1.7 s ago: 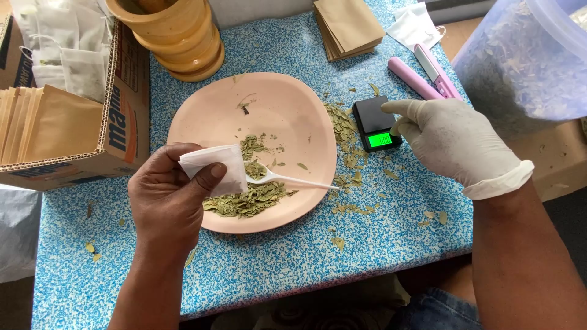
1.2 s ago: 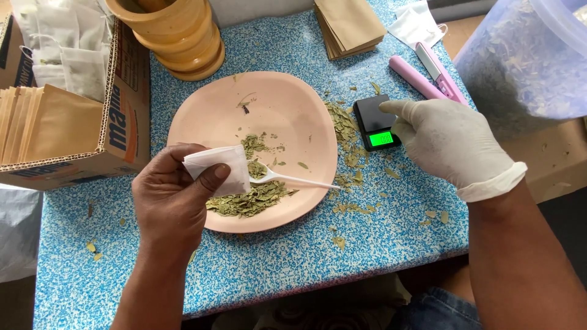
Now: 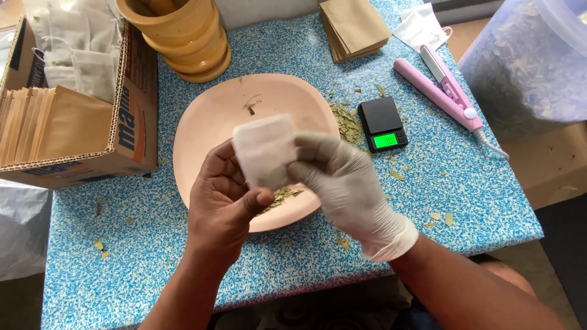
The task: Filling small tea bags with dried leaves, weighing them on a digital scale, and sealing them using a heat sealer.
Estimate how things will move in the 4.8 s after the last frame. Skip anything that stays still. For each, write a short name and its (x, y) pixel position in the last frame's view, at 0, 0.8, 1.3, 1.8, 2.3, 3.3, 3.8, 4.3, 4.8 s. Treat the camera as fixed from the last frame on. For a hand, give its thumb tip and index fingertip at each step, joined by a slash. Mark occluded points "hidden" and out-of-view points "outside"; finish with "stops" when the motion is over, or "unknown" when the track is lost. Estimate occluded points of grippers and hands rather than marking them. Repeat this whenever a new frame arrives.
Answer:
white tea bag: (266, 151) (387, 91) (385, 99) (381, 108) stops
left hand: (267, 197)/(249, 138) (246, 171)/(241, 147) stops
right hand: (290, 173)/(291, 141) (400, 107)/(403, 87) (396, 113)/(394, 94) (403, 103)/(402, 90) (411, 93)/(407, 92) (413, 92)/(407, 93) (411, 92)/(406, 91) (410, 93)/(405, 90) (403, 98)/(402, 93)

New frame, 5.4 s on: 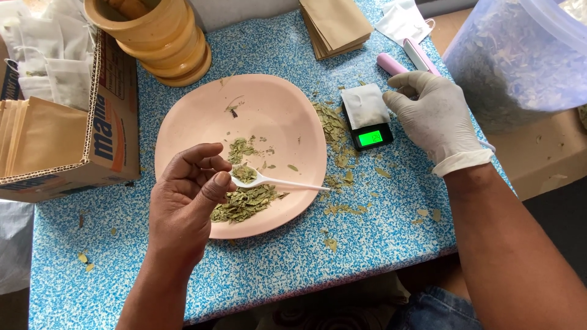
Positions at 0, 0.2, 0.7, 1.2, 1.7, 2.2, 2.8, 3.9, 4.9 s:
white tea bag: (365, 106) (365, 106) (365, 106) (364, 104) (339, 99) (247, 171) (224, 167) stops
left hand: (226, 175)/(221, 151) (225, 175)/(220, 150) (226, 175)/(221, 151) (224, 175)/(219, 151) (233, 176)/(229, 153) (244, 182)/(242, 162) (207, 172)/(201, 156) (212, 176)/(206, 160) (210, 174)/(205, 161)
right hand: (386, 96)/(386, 88) (385, 96)/(386, 89) (383, 99)/(385, 89) (377, 100)/(377, 87) (359, 100)/(355, 70) (264, 181)/(257, 141) (378, 105)/(355, 87) (386, 117)/(356, 94) (379, 105)/(358, 89)

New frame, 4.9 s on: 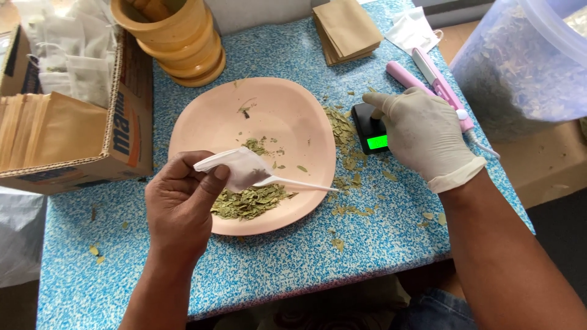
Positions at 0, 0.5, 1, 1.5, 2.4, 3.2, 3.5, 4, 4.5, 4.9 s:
white tea bag: (238, 168) (240, 167) (240, 168) (242, 169) (255, 177) (258, 173) (312, 115) (385, 90) (378, 104) (374, 109)
left hand: (225, 171)/(220, 158) (226, 172)/(221, 157) (226, 171)/(221, 156) (229, 172)/(223, 157) (243, 175)/(236, 163) (249, 178)/(238, 159) (251, 179)/(238, 146) (253, 180)/(243, 150) stops
right hand: (388, 110)/(368, 94) (402, 115)/(385, 102) (401, 123)/(384, 111) (395, 126)/(384, 116) (278, 184)/(269, 163) (280, 183)/(277, 165) (333, 134)/(329, 119) (400, 107)/(402, 92) (391, 116)/(390, 102) (387, 118)/(388, 106)

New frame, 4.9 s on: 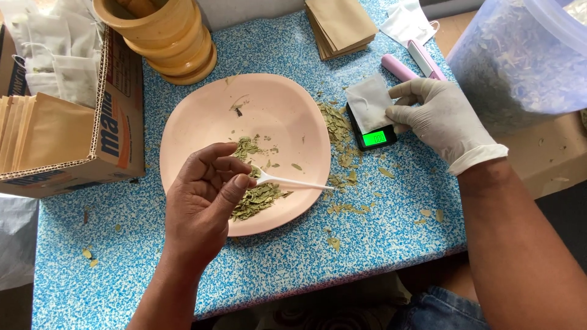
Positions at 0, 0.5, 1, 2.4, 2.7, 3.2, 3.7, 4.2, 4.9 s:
white tea bag: (370, 104) (371, 105) (371, 105) (371, 105) (371, 105) (371, 105) (371, 105) (371, 106) (315, 121)
left hand: (246, 178)/(237, 150) (244, 178)/(234, 149) (245, 179)/(236, 149) (245, 179)/(237, 149) (244, 179)/(236, 150) (240, 177)/(231, 150) (222, 172)/(216, 147) (214, 171)/(208, 145) (193, 172)/(185, 145)
right hand: (382, 113)/(383, 101) (397, 96)/(393, 99) (400, 91)/(395, 93) (401, 89)/(396, 94) (400, 90)/(396, 92) (400, 93)/(394, 98) (391, 96)/(387, 97) (383, 103)/(382, 92) (336, 118)/(333, 99)

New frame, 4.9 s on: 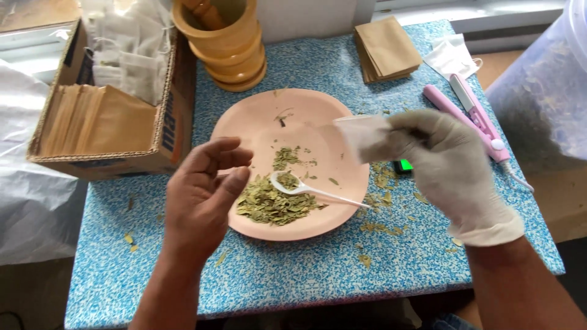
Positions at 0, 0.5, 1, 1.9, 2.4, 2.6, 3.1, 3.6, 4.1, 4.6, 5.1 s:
white tea bag: (364, 138) (248, 188) (215, 167) (217, 166) (216, 165) (217, 165) (220, 164) (236, 155) (257, 144) (266, 143) (239, 137)
white plastic spoon: (316, 192) (310, 190) (306, 188) (311, 181) (311, 185) (309, 187) (326, 159) (325, 141) (322, 137) (307, 148) (307, 151)
left hand: (247, 171)/(241, 145) (239, 188)/(233, 176) (203, 169)/(201, 156) (206, 169)/(202, 157) (206, 168)/(200, 155) (205, 167)/(201, 155) (209, 167)/(203, 154) (231, 152)/(232, 144) (250, 135)/(250, 136) (261, 135)/(263, 135) (232, 132)/(232, 125)
right hand: (385, 138)/(384, 120) (273, 193)/(268, 175) (305, 189)/(320, 182) (315, 190)/(319, 182) (314, 193)/(317, 183) (312, 196)/(317, 187) (325, 172)/(333, 160) (329, 141)/(338, 139) (326, 139)/(329, 138) (312, 149)/(318, 151) (316, 154)/(311, 148)

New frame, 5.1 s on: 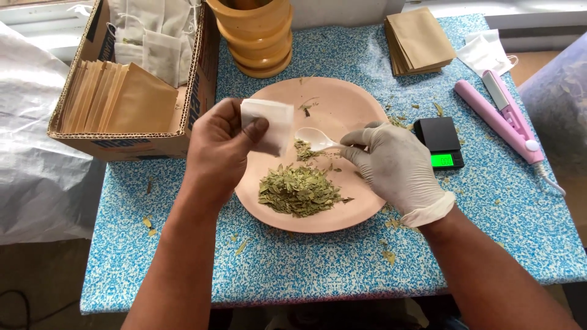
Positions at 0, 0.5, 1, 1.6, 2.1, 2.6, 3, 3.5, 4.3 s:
white tea bag: (270, 126) (290, 158) (288, 160) (298, 164) (299, 165) (296, 148) (283, 128) (313, 137) (305, 151)
white plastic spoon: (336, 145) (352, 136) (351, 137) (346, 138) (346, 139) (357, 136) (333, 150) (336, 151) (341, 152)
left hand: (264, 120)/(263, 114) (284, 151)/(285, 152) (279, 151)/(285, 148) (290, 156)/(296, 155) (291, 156)/(295, 163) (288, 148)/(291, 134) (274, 135)/(278, 124) (304, 151)/(306, 127) (299, 153)/(298, 146)
right hand: (345, 148)/(339, 142) (364, 140)/(358, 134) (359, 147)/(358, 130) (353, 151)/(357, 130) (354, 152)/(356, 129) (361, 145)/(363, 132) (340, 160)/(340, 151) (322, 144)/(322, 139) (399, 125)/(391, 110)

